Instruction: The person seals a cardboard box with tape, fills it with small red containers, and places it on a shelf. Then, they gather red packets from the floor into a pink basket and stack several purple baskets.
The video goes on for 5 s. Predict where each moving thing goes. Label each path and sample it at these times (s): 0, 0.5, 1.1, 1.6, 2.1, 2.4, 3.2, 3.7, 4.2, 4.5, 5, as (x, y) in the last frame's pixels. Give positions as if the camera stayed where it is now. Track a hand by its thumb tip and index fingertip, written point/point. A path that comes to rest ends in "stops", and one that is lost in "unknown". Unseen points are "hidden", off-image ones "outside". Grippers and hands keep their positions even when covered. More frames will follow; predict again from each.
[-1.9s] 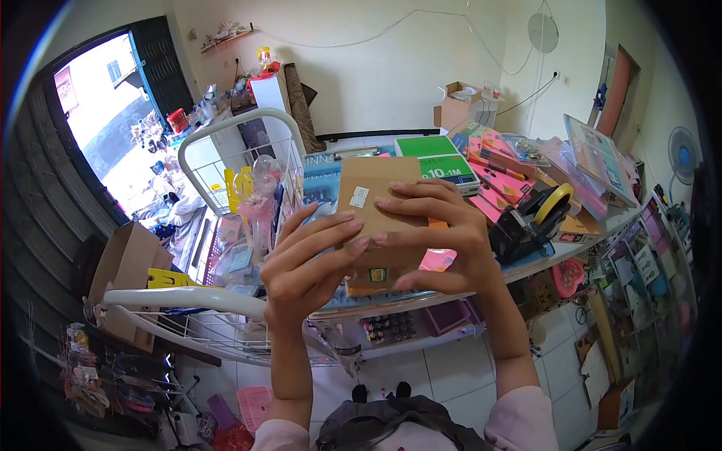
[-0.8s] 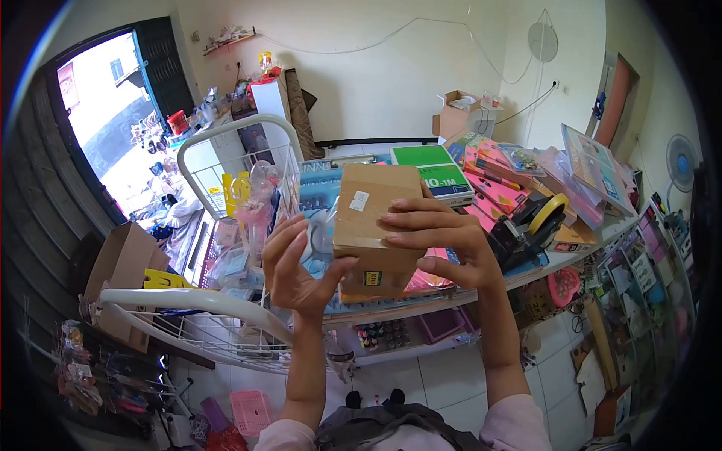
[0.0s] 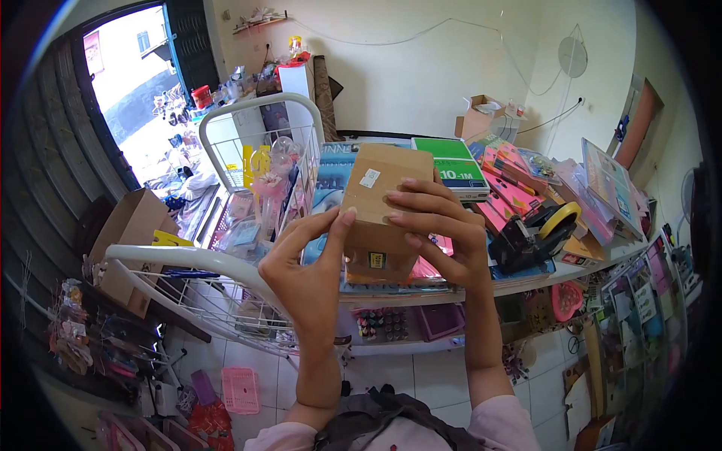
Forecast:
small brown cardboard box: (386, 209) (384, 221) (392, 207) (387, 250) (395, 255) (411, 296) outside hidden hidden hidden hidden
left hand: (344, 216)/(331, 208) (342, 212)/(335, 222) (335, 203)/(344, 212) (476, 280)/(465, 278) (421, 313)/(368, 249) (392, 372)/(372, 282) unknown
right hand: (408, 240)/(395, 217) (397, 253)/(426, 163) (405, 237)/(423, 206) (451, 298)/(490, 223) (437, 293)/(462, 226) (434, 337)/(479, 292) outside unknown

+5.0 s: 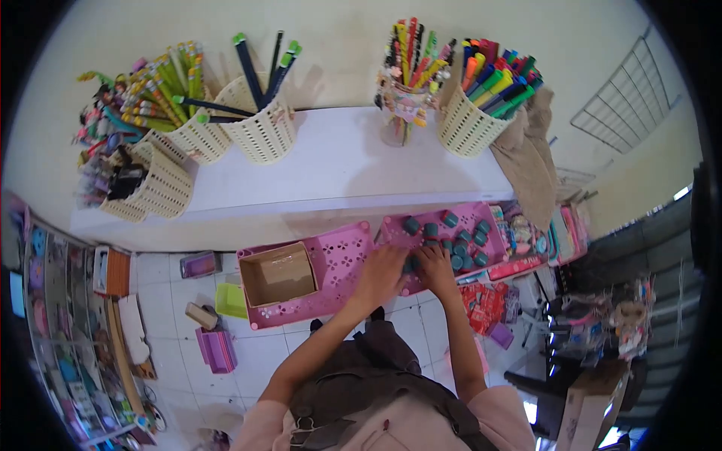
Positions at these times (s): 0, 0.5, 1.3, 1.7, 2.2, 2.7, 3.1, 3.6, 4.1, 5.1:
small brown cardboard box: (278, 274) (278, 274) (278, 274) (278, 274) (278, 274) (301, 279) (340, 261) stops
small teal container with red lid: hidden (412, 260) (232, 304) (268, 288) (313, 268) stops
small teal container with red lid: hidden (438, 254) hidden hidden (330, 293) stops
small teal container with red lid: hidden (409, 226) (409, 226) (408, 227) (407, 227) (359, 257) (322, 278) stops
small teal container with red lid: hidden hidden hidden hidden hidden hidden hidden (432, 230) (431, 223) (348, 268)
left hand: (405, 275)/(404, 256) (409, 270)/(407, 251) (240, 306)/(218, 296) (263, 284)/(263, 277) (242, 278)/(230, 262) (268, 288)/(261, 286) (318, 285)/(310, 283) (313, 283)/(304, 281) (445, 253)/(427, 237) (332, 267)/(338, 256)
right hand: (422, 271)/(416, 253) (446, 245)/(435, 240) (271, 291)/(256, 279) (386, 231)/(369, 220) (403, 234)/(409, 214) (298, 276)/(291, 261) (332, 278)/(319, 256) (332, 275)/(318, 259) (426, 226)/(436, 215) (345, 275)/(343, 260)

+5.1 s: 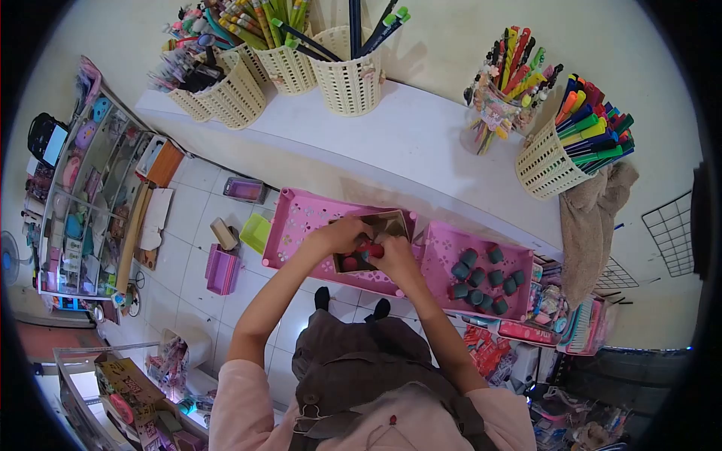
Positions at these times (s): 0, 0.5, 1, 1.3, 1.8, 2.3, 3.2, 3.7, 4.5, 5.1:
small teal container with red lid: (376, 250) (362, 262) stops
small teal container with red lid: hidden (469, 257) (471, 254) (457, 241) (356, 232) stops
small teal container with red lid: hidden hidden hidden hidden hidden (436, 261) (393, 250) (374, 245) (373, 236) (373, 229)
small teal container with red lid: hidden hidden hidden hidden (494, 256) (496, 255) (365, 263) (387, 260) stops
small teal container with red lid: hidden hidden hidden hidden hidden hidden (493, 273) (494, 271) (376, 228) (380, 244)
left hand: (362, 242)/(372, 235) (350, 245)/(365, 241) (398, 267)/(415, 258) (468, 281)/(475, 268) (467, 271)/(472, 259) (442, 273)/(443, 248) (366, 243)/(374, 233) (366, 241)/(383, 229) (372, 259)/(364, 230) (376, 260)/(370, 224)
right hand: (370, 255)/(375, 241) (374, 261)/(370, 255) (469, 252)/(481, 246) (462, 236)/(470, 225) (353, 238)/(357, 221) (496, 263)/(502, 256) (380, 255)/(382, 240) (493, 268)/(507, 264) (377, 234)/(385, 220) (482, 247)/(487, 240)

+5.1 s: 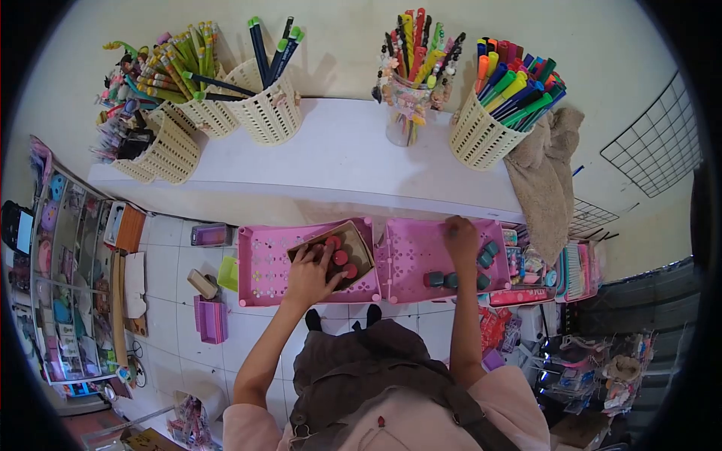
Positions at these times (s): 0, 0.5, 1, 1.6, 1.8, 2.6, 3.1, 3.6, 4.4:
small teal container with red lid: (449, 234) (438, 234) (395, 237) (347, 239) stops
small teal container with red lid: (433, 278) (433, 278) (424, 286) (410, 297) (317, 267) (359, 263) (356, 254) hidden hidden
small teal container with red lid: (451, 280) (451, 280) (451, 280) (451, 280) (451, 280) (451, 280) (443, 260) (350, 260) hidden
left hand: (343, 272)/(327, 240) (418, 286)/(425, 273) (435, 280)/(433, 269) (392, 310)/(399, 290) (308, 279)/(308, 258) (346, 263)/(353, 251) (355, 258)/(352, 241) (345, 255)/(352, 243) (347, 273)/(349, 242)
right hand: (445, 231)/(447, 223) (433, 244)/(444, 229) (344, 243)/(339, 234) (354, 238)/(347, 229) (360, 270)/(355, 268) (393, 275)/(389, 265) (454, 254)/(451, 247) (351, 267)/(356, 249) (348, 262)/(348, 258)

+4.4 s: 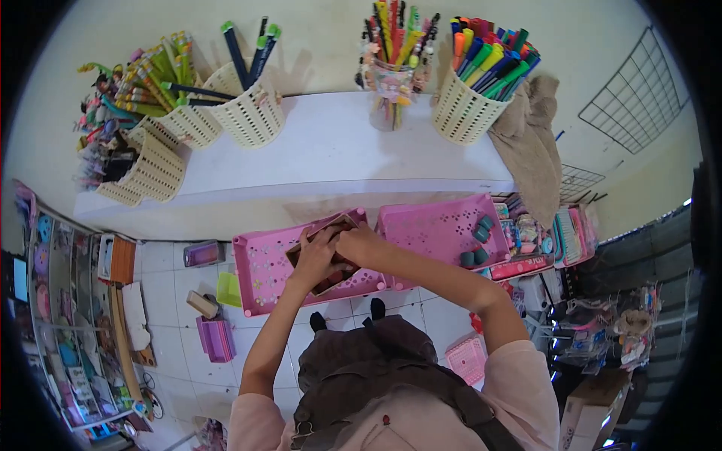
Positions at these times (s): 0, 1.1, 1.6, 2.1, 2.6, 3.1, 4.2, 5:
small teal container with red lid: (467, 259) (467, 259) (468, 258) (443, 244) (320, 281) hidden hidden hidden
small teal container with red lid: (481, 256) (481, 256) (480, 254) (490, 235) (337, 267) hidden hidden hidden
small teal container with red lid: (481, 233) (481, 233) (481, 233) (481, 233) (481, 233) (481, 233) (346, 251) (333, 275)
small teal container with red lid: (485, 223) (485, 223) (485, 223) (485, 223) (485, 223) (485, 223) (306, 259) hidden
left hand: (348, 268)/(345, 236) (348, 269)/(358, 257) (451, 266)/(463, 254) (445, 260)/(452, 245) (329, 287)/(321, 272) (374, 268)/(377, 246) (311, 257)/(307, 247) (309, 267)/(280, 250)
right hand: (348, 255)/(347, 251) (355, 239)/(346, 199) (483, 260)/(482, 242) (486, 243)/(496, 223) (338, 277)/(333, 255) (449, 233)/(447, 212) (354, 261)/(352, 240) (333, 274)/(326, 249)

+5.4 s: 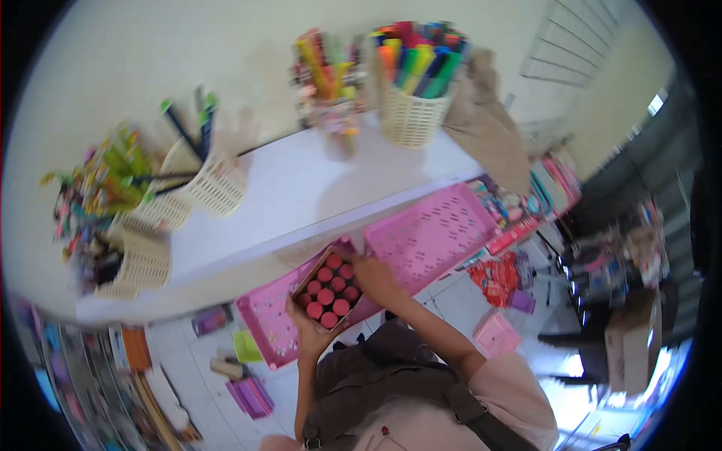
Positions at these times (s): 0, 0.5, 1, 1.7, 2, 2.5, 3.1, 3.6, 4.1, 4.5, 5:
small brown cardboard box: (329, 288) (323, 306) (461, 359) (536, 336) (515, 316) (465, 277) (443, 265) stops
flat red packet: hidden hidden hidden hidden hidden (483, 262) (483, 262) (483, 262) (484, 260) (500, 271) (492, 332)
left hand: (346, 322)/(286, 294) (334, 342)/(283, 308) (455, 390)/(434, 362) (528, 346)/(540, 316) (512, 324)/(520, 299) (463, 290)/(459, 272) (440, 279)/(435, 259) (461, 274)/(458, 268) (440, 275)/(436, 269) (446, 271)/(441, 264) (450, 271)/(441, 263)
right hand: (360, 271)/(360, 262) (355, 291)/(358, 277) (495, 347)/(490, 331) (550, 346)/(546, 332) (526, 325)/(524, 312) (477, 275)/(473, 268) (453, 262)/(449, 255) (489, 267)/(490, 269) (478, 265)/(487, 265) (500, 275)/(503, 272) (509, 334)/(512, 333)

